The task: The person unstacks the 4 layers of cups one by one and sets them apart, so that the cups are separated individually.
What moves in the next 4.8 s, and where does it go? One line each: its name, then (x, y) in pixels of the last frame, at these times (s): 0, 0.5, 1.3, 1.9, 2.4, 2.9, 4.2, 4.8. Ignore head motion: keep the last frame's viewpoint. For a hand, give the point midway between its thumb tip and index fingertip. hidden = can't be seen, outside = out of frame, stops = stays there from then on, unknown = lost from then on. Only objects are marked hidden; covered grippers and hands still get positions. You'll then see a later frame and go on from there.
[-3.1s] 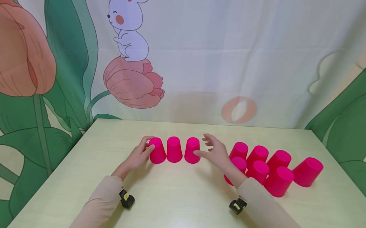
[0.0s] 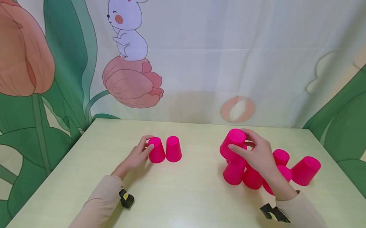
pink plastic cup: (232, 144) (254, 146) (289, 156) (312, 170) (312, 180) (303, 187) stops
right hand: (230, 135) (252, 135) (285, 144) (305, 157) (306, 167) (297, 173) (229, 149) (201, 145)

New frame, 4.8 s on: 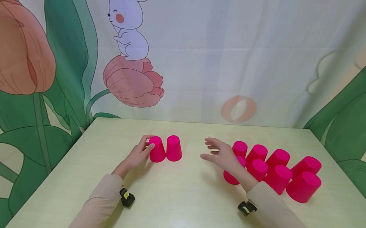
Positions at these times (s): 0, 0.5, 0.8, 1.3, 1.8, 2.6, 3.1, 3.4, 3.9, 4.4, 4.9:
pink plastic cup: (174, 148) (174, 148) (174, 148) (173, 148) (178, 149) (204, 162) (228, 172) (246, 180) (268, 187) (268, 193) (267, 195)
right hand: (201, 144) (186, 140) (180, 139) (173, 140) (179, 140) (203, 152) (228, 160) (245, 166) (263, 173) (264, 181) (263, 183)

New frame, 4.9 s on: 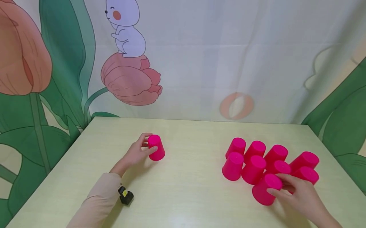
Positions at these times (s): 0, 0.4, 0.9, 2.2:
pink plastic cup: (156, 148) (161, 149) (183, 155) (242, 180)
left hand: (157, 138) (163, 140) (184, 146) (241, 169)

